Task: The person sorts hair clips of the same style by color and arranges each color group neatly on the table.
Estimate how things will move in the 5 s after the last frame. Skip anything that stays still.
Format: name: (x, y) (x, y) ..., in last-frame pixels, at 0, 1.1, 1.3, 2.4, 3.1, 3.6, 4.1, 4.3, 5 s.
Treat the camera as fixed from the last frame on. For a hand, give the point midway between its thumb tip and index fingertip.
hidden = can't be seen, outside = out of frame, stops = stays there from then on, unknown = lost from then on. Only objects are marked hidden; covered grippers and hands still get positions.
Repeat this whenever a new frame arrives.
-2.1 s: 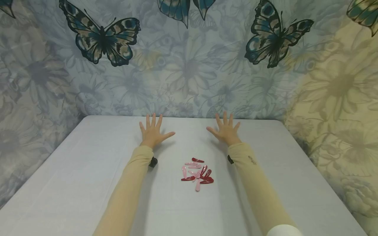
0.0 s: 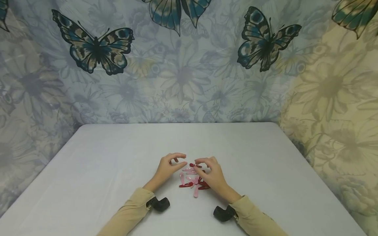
pink snap hair clip: (188, 170) (189, 169) (189, 169) (185, 166) (185, 166) (184, 167) (180, 165) (178, 164) (171, 162)
left hand: (191, 160) (193, 168) (194, 169) (192, 165) (191, 165) (190, 166) (187, 165) (185, 164) (177, 164)
right hand: (201, 165) (202, 172) stops

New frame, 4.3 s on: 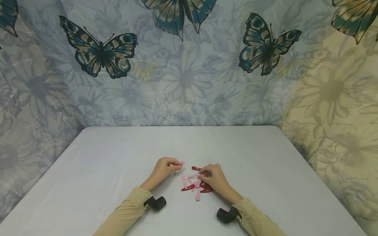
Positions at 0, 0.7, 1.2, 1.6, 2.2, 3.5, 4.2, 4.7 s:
pink snap hair clip: (180, 167) (174, 165) (166, 162) (155, 160) (143, 156) (136, 152) stops
left hand: (187, 167) (179, 166) (172, 163) (161, 161) (149, 156) (140, 154) stops

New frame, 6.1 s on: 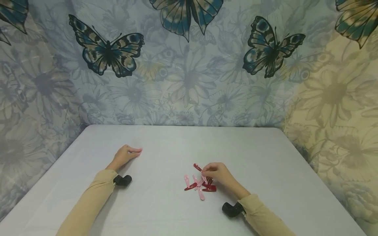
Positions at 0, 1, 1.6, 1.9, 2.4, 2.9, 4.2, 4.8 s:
pink snap hair clip: (204, 177) (191, 156) (178, 152) (171, 151) (159, 150) (150, 152) (145, 152) (145, 151)
right hand: (207, 174) (194, 155) (182, 151) (175, 150) (162, 150) (154, 150) (149, 151) (149, 150)

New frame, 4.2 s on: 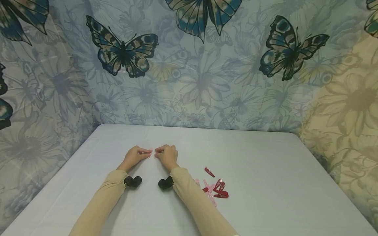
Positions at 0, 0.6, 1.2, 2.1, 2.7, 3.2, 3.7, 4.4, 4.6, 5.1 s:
right hand: (160, 153) (159, 152) (160, 151) (173, 149) (192, 158) (201, 171) (204, 178) (204, 184) stops

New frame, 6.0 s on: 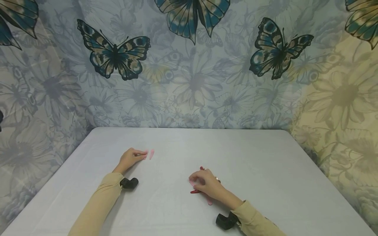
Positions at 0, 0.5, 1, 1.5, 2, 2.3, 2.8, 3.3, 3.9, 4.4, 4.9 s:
pink snap hair clip: (192, 182) (191, 183) (191, 183) (194, 182) (186, 169) (180, 164) (170, 157) (160, 156) stops
right hand: (197, 185) (196, 187) (196, 185) (196, 179) (191, 166) (186, 161) (174, 153) (166, 152) (163, 152) stops

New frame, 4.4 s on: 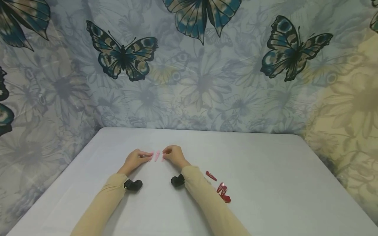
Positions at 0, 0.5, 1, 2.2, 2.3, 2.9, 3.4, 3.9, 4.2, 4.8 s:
right hand: (168, 155) (168, 154) (168, 153) (173, 152) (175, 150) (197, 144) (211, 163) (216, 182) (216, 190) (212, 193)

